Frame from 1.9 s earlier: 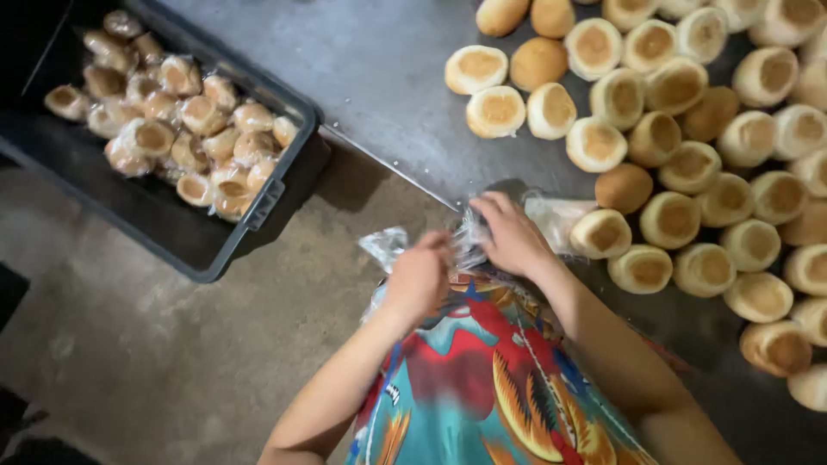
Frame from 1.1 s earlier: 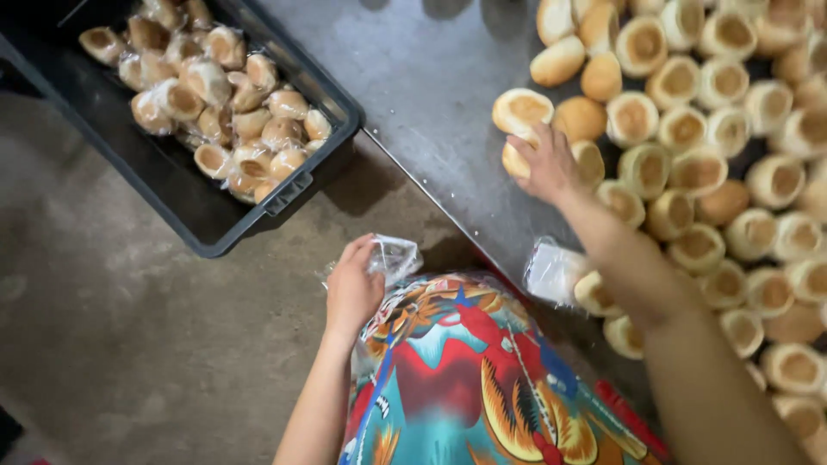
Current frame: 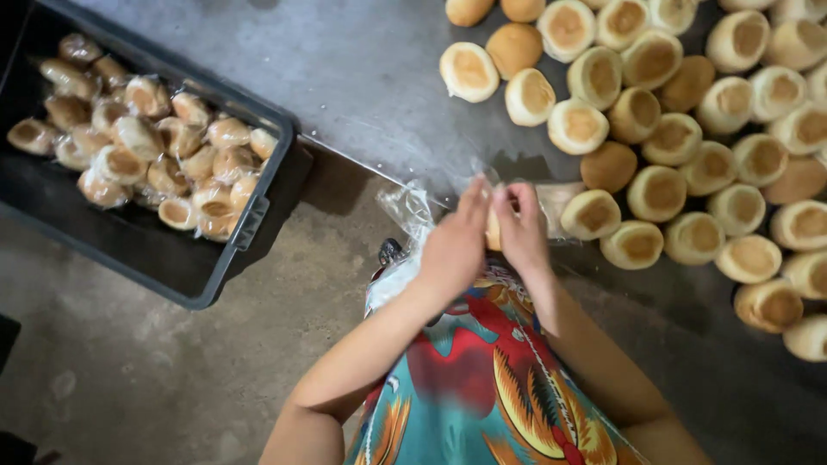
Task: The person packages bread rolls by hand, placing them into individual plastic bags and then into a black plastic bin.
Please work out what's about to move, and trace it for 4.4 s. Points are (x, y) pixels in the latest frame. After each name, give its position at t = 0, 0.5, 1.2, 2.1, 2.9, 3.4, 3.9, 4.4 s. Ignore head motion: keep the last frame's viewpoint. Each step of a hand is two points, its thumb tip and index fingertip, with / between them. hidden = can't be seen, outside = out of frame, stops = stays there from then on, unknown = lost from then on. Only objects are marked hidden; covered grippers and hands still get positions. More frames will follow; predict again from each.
bread roll: (495, 229) (463, 214) (449, 262) (438, 291) (423, 304) hidden hidden hidden
clear plastic bag: (483, 207) (466, 215) (451, 255) (442, 279) (431, 292) hidden hidden hidden
clear plastic bag: hidden hidden hidden hidden hidden hidden (393, 246) (432, 205)
bunch of clear plastic bags: (406, 239) (360, 237) (392, 233) (397, 293) (359, 260) (319, 332) (389, 288) (429, 255)
left hand: (473, 238)/(483, 189) (449, 222)/(435, 194) (441, 241)/(443, 242) (441, 245)/(447, 218) (416, 268)/(415, 260) (266, 280)/(282, 288) (322, 193)/(341, 210) (397, 176)/(390, 191)
right hand: (493, 199)/(498, 195) (480, 232)/(495, 226) (472, 237)/(465, 234) (423, 241)/(421, 236) (428, 242)/(422, 250) (328, 299)/(294, 266) (407, 232)/(406, 223) (480, 153)/(472, 169)

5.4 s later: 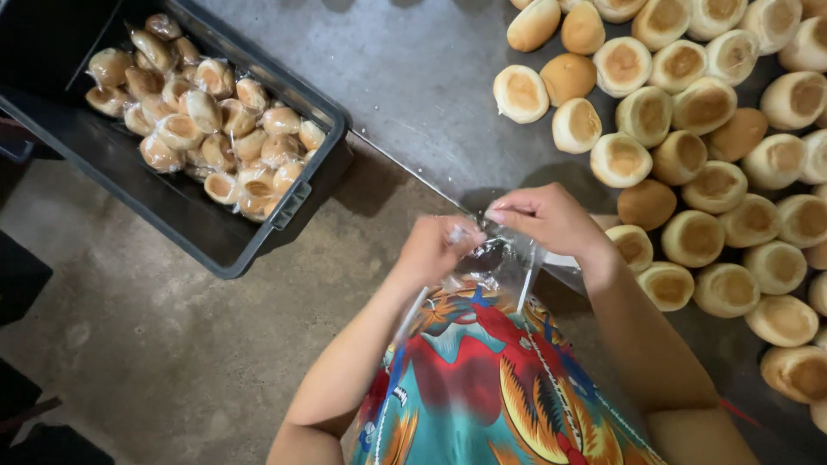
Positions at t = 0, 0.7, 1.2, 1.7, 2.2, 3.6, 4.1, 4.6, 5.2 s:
bread roll: (521, 93) (521, 93) (521, 93) (521, 93) (521, 93) (521, 93) (474, 104) (602, 164) (579, 243)
clear plastic bag: (501, 261) (513, 265) (509, 258) (500, 265) (496, 266) (468, 266) (370, 246) (465, 229) (532, 226)
bunch of clear plastic bags: (420, 300) (429, 323) (429, 325) (426, 326) (430, 326) (397, 304) (356, 321) (399, 300) (463, 300)
left hand: (484, 240)/(480, 235) (487, 240)/(480, 248) (486, 243)/(479, 244) (482, 242)/(476, 253) (489, 252)/(483, 258) (463, 288)/(474, 250) (352, 265)/(346, 235) (439, 241)/(451, 208) (523, 238)/(546, 207)
right hand: (497, 220)/(491, 215) (502, 228)/(494, 223) (494, 226)/(483, 223) (488, 228)/(484, 225) (487, 228)/(488, 227) (450, 302)/(441, 270) (467, 116)/(475, 80) (618, 151)/(586, 138) (625, 220)/(579, 205)

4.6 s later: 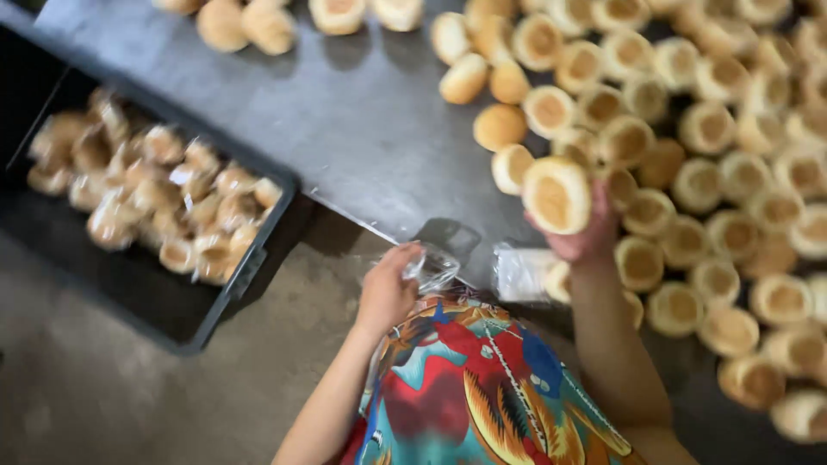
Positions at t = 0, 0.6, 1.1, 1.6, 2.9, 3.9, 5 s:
bread roll: (557, 195) (567, 278) (548, 271) (509, 289) (454, 307) (434, 321) (403, 334)
clear plastic bag: (434, 269) (497, 261) (474, 287) (467, 326) (399, 297) (388, 299) (372, 306)
bunch of clear plastic bags: (376, 346) (438, 342) (423, 345) (440, 350) (400, 343) (380, 272) (359, 269)
left hand: (410, 282)/(418, 250) (490, 274)/(508, 243) (487, 296)/(480, 271) (467, 301)/(466, 289) (441, 318)/(429, 282) (428, 321)/(415, 282) (415, 333)/(405, 280)
right hand: (569, 184)/(539, 171) (582, 248)/(539, 236) (537, 270)/(528, 234) (508, 286)/(497, 242) (467, 303)/(471, 285) (461, 314)/(466, 297) (447, 329)/(457, 319)

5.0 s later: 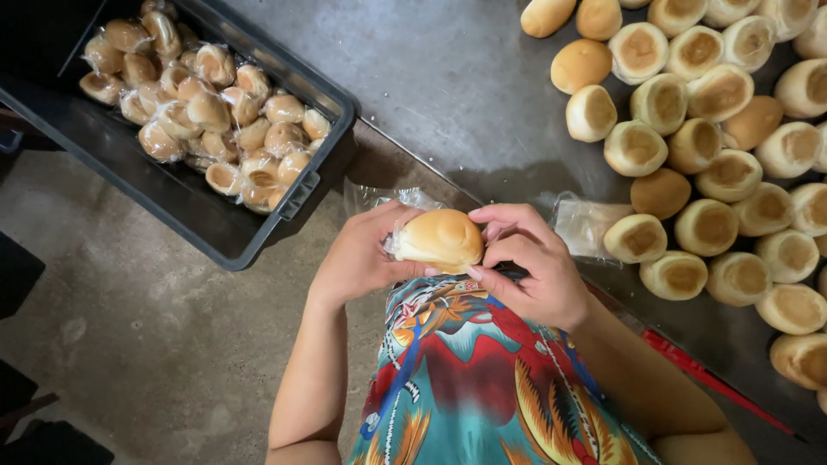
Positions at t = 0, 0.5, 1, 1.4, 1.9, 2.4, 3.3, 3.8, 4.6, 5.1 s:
bunch of clear plastic bags: (385, 201) (381, 200) (386, 200) (388, 198) (391, 197) (397, 190) (402, 178) (416, 186) (423, 192) (429, 191)
left hand: (436, 275)/(432, 220) (435, 277)/(430, 219) (437, 277)/(433, 221) (437, 279)/(435, 224) (435, 275)/(431, 220) (428, 260)/(426, 212) (426, 251)/(425, 206) (436, 260)/(432, 212) (440, 263)/(436, 216) (443, 262)/(439, 215)
right hand: (471, 272)/(484, 262) (473, 274)/(483, 258) (474, 275)/(482, 263) (475, 278)/(484, 262) (473, 278)/(485, 265) (506, 301)/(525, 305) (584, 325)/(568, 330) (540, 369)/(532, 361) (527, 377)/(516, 361) (491, 290)/(501, 283)

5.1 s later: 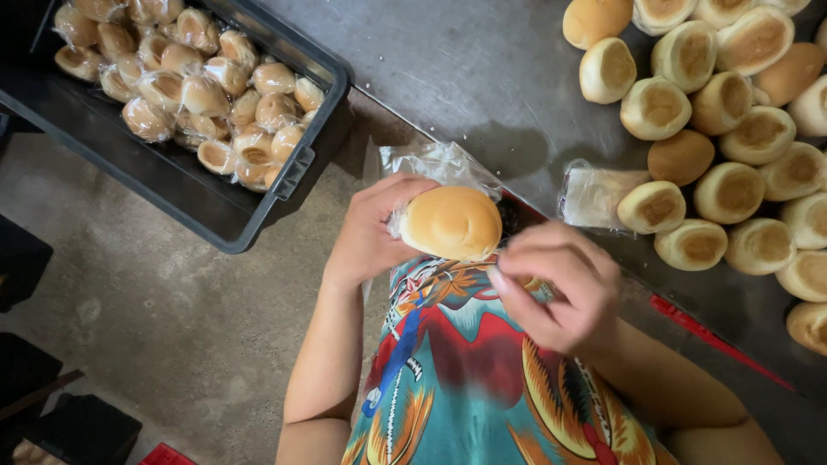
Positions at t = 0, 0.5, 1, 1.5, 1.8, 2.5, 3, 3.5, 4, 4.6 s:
bread roll: (452, 223) (460, 225) (459, 218) (455, 212) (455, 210) (457, 207) (456, 210) (455, 244) (460, 256) (461, 259)
clear plastic bag: (398, 223) (409, 226) (408, 222) (404, 218) (405, 218) (405, 217) (406, 217) (411, 235) (417, 235) (422, 236)
bunch of clear plastic bags: (426, 165) (433, 173) (424, 169) (409, 166) (406, 165) (403, 164) (407, 170) (423, 290) (413, 292) (409, 292)
left hand: (446, 241)/(439, 190) (458, 252)/(456, 202) (455, 245)/(450, 196) (455, 241)/(445, 190) (456, 239)/(445, 191) (457, 234)/(444, 184) (457, 241)/(449, 188) (439, 269)/(456, 237) (443, 282)/(461, 251) (449, 284)/(464, 258)
right hand: (498, 269)/(508, 260) (504, 250)/(514, 235) (503, 240)/(512, 226) (506, 235)/(511, 218) (506, 232)/(512, 218) (510, 232)/(512, 217) (509, 230)/(512, 215) (531, 235)/(530, 211) (517, 266)/(505, 244) (520, 267)/(507, 247)

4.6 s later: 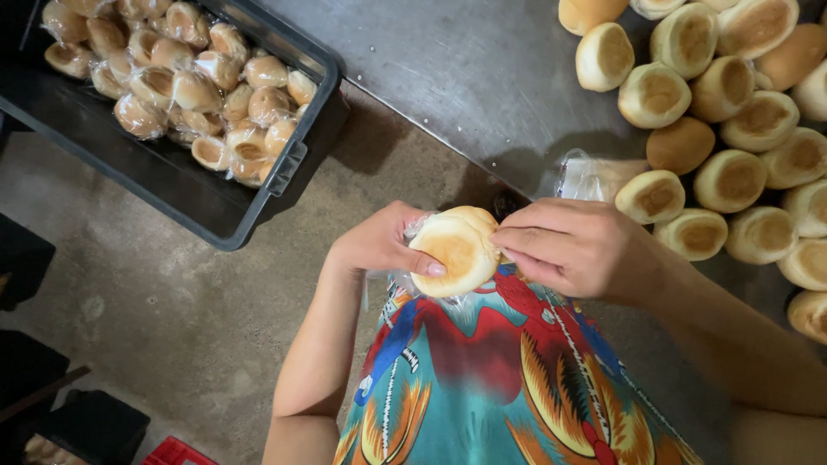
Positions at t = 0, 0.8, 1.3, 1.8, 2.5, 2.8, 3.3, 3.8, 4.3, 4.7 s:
bread roll: (454, 251) (455, 248) (456, 247) (458, 247) (454, 234) (455, 236) (437, 205) (519, 172) (635, 170) (683, 168)
clear plastic bag: (415, 229) (418, 226) (418, 225) (419, 223) (411, 216) (411, 218) (390, 205) (471, 173) (528, 115) (578, 117)
bunch of clear plastic bags: (404, 285) (412, 286) (413, 286) (414, 284) (414, 279) (411, 279) (408, 267) (468, 218) (472, 104) (510, 110)
left hand: (443, 277)/(458, 249) (443, 273)/(456, 244) (441, 272)/(456, 242) (445, 271)/(458, 240) (442, 261)/(455, 227) (444, 264)/(453, 228) (430, 234)/(435, 210) (512, 208)/(506, 173) (498, 143)/(514, 112) (538, 152)/(565, 80)
right hand: (511, 257)/(498, 237) (511, 251)/(499, 234) (517, 246)/(499, 231) (515, 248)/(500, 231) (520, 246)/(517, 227) (515, 241)/(514, 225) (502, 265)/(509, 264) (542, 163)/(549, 116) (694, 149)/(635, 121) (755, 161)/(687, 124)

